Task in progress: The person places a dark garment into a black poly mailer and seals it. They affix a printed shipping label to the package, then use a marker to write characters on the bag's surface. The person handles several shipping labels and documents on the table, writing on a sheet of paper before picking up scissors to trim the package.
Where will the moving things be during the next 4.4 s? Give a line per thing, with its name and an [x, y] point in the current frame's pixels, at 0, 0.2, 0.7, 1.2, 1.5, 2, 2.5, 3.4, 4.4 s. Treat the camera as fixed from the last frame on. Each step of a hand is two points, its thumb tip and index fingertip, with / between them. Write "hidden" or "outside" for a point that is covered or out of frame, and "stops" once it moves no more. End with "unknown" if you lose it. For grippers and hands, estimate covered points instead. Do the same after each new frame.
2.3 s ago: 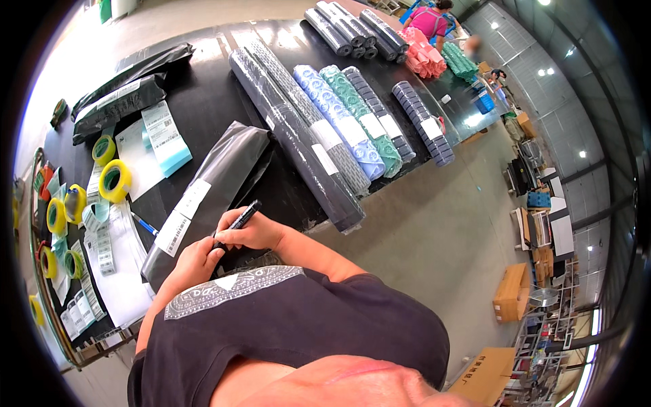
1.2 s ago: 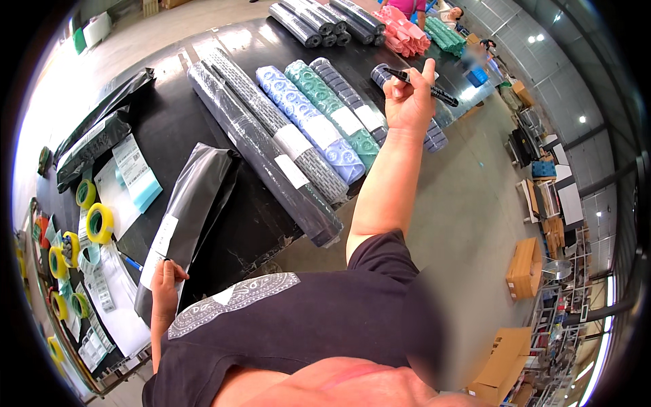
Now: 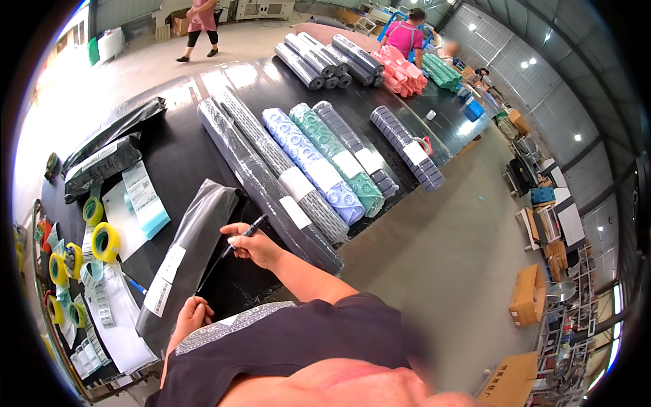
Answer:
long dark poly mailer package: [189, 259] [189, 259] [191, 261] [190, 265] [192, 258] [183, 277] stops
black marker: [245, 235] [246, 221] [231, 215] [355, 165] [261, 216] [202, 223] [215, 228] [206, 220] [172, 293]
left hand: [202, 305]/[206, 306] [199, 307]/[203, 305] [156, 298]/[157, 297] [141, 300]/[141, 299] [156, 308]/[150, 306] [174, 320]/[159, 317] [175, 329]/[150, 323] [171, 327]/[146, 314] [168, 323]/[140, 310]
right hand: [231, 240]/[223, 233] [228, 227]/[224, 221] [217, 220]/[212, 214] [346, 154]/[361, 132] [247, 221]/[242, 213] [199, 227]/[191, 224] [214, 228]/[205, 230] [205, 220]/[196, 218] [171, 306]/[165, 299]

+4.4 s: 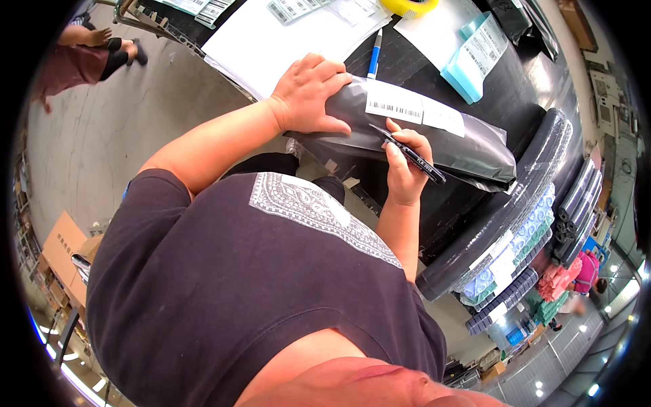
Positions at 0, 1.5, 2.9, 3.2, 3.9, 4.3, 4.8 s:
black marker: [411, 155] [414, 153] [420, 156] [421, 158] [419, 162] [431, 168] [430, 161]
left hand: [343, 125]/[348, 77] [341, 114]/[347, 68] [337, 112]/[346, 67] unknown
right hand: [387, 147]/[395, 138] [397, 136]/[407, 133] [405, 137]/[412, 138] [406, 139]/[412, 139] [405, 142]/[409, 143] [411, 145]/[414, 145] [416, 141]/[424, 142]

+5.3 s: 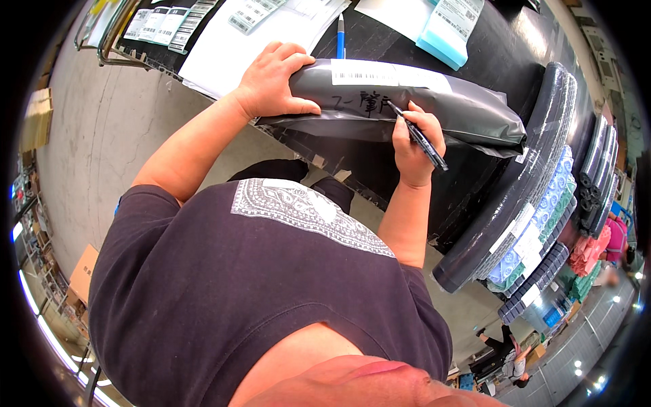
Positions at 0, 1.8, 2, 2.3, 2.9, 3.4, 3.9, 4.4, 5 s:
black marker: [419, 136] [435, 146] [434, 146] [444, 147] [445, 140] [445, 144] [444, 150] [458, 146] [456, 152]
right hand: [401, 120]/[407, 116] [413, 124]/[421, 123] [413, 125]/[420, 124] [423, 124]/[432, 122] [428, 121]/[434, 120] [430, 121]/[439, 121] [427, 129]/[432, 128] [440, 127]/[449, 126] [438, 131]/[444, 130]

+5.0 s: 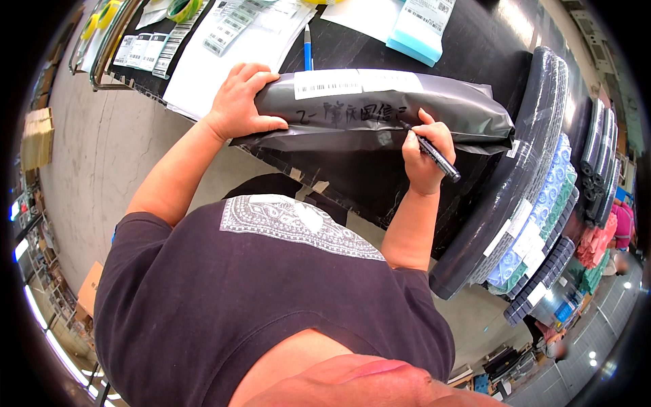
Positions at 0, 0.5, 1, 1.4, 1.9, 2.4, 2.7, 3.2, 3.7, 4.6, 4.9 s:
long dark poly mailer package: [364, 107] [364, 107] [363, 107] [364, 106] [365, 106] [367, 106] [368, 106] [368, 108] [362, 136] [355, 148] [355, 148]
black marker: [433, 153] [433, 149] [436, 155] [446, 153] [459, 154] [455, 147] [456, 151] [463, 160] [478, 193] [357, 201] [329, 196]
left hand: [281, 119]/[275, 75] [278, 120]/[276, 74] [278, 120]/[276, 75] [279, 119]/[275, 75] [278, 118]/[275, 75] [275, 118]/[274, 76] [275, 118]/[273, 76] [278, 126]/[273, 83] [284, 170]/[279, 147] [278, 247]/[272, 118] [237, 124]/[304, 113]
right hand: [412, 132]/[418, 131] [413, 132]/[419, 129] [412, 133]/[418, 131] [426, 131]/[434, 130] [438, 131]/[442, 131] [438, 125]/[444, 126] [440, 129]/[447, 128] [447, 149]/[450, 146] [473, 192]/[474, 183] [316, 192]/[314, 179] [306, 197]/[310, 180]

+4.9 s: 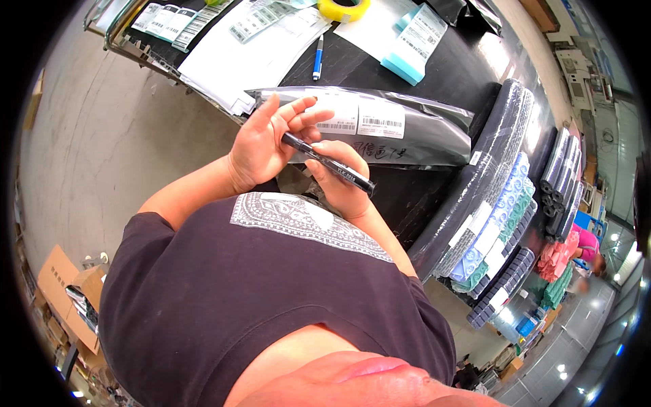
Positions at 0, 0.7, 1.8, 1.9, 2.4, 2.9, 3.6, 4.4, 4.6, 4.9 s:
long dark poly mailer package: [364, 127] [365, 125] outside outside hidden hidden hidden hidden hidden hidden
black marker: [331, 164] [419, 190] [482, 40] [483, 29] [470, 62] [447, 42] [421, 92] [422, 76] stops
blue-backed shipping label strip: [414, 44] [414, 44] [414, 44] [414, 44] [414, 44] [412, 41] [398, 60] [393, 63] stops
left hand: [270, 91]/[318, 97] [265, 128]/[253, 83] outside outside outside outside [383, 50]/[370, 42] [369, 75]/[364, 59] stops
right hand: [310, 164]/[317, 148] [419, 175]/[415, 173] [514, 40]/[492, 34] [514, 28]/[494, 21] [465, 46]/[464, 48] [433, 34]/[434, 40] [414, 93]/[412, 86] [404, 75]/[408, 84] [398, 79]/[406, 83] [403, 81]/[411, 81]

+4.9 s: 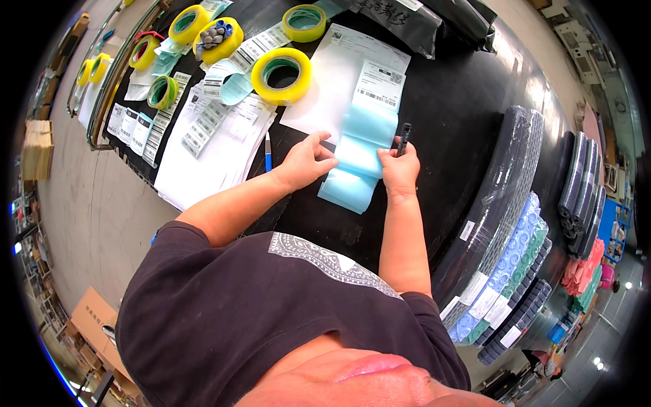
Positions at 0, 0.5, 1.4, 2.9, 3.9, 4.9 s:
black marker: [404, 139] [448, 170] [437, 127] [290, 141] hidden [354, 241]
blue-backed shipping label strip: [364, 136] [402, 155] [386, 154] stops
white printed sheet of paper: [334, 81] [353, 86] [362, 93] [221, 211] [261, 208] [261, 206]
blue ballpoint pen: [267, 153] [267, 153] [267, 153] [267, 153] [292, 226] [312, 197]
left hand: [333, 163]/[328, 136] [320, 143]/[331, 114] [360, 100]/[359, 74] [238, 237]/[235, 226] [261, 244]/[268, 220] [260, 246]/[266, 222]
right hand: [380, 150]/[391, 144] [421, 170]/[434, 163] [426, 110]/[417, 108] [296, 173]/[289, 172] [371, 218]/[331, 210] [339, 187]/[338, 177]

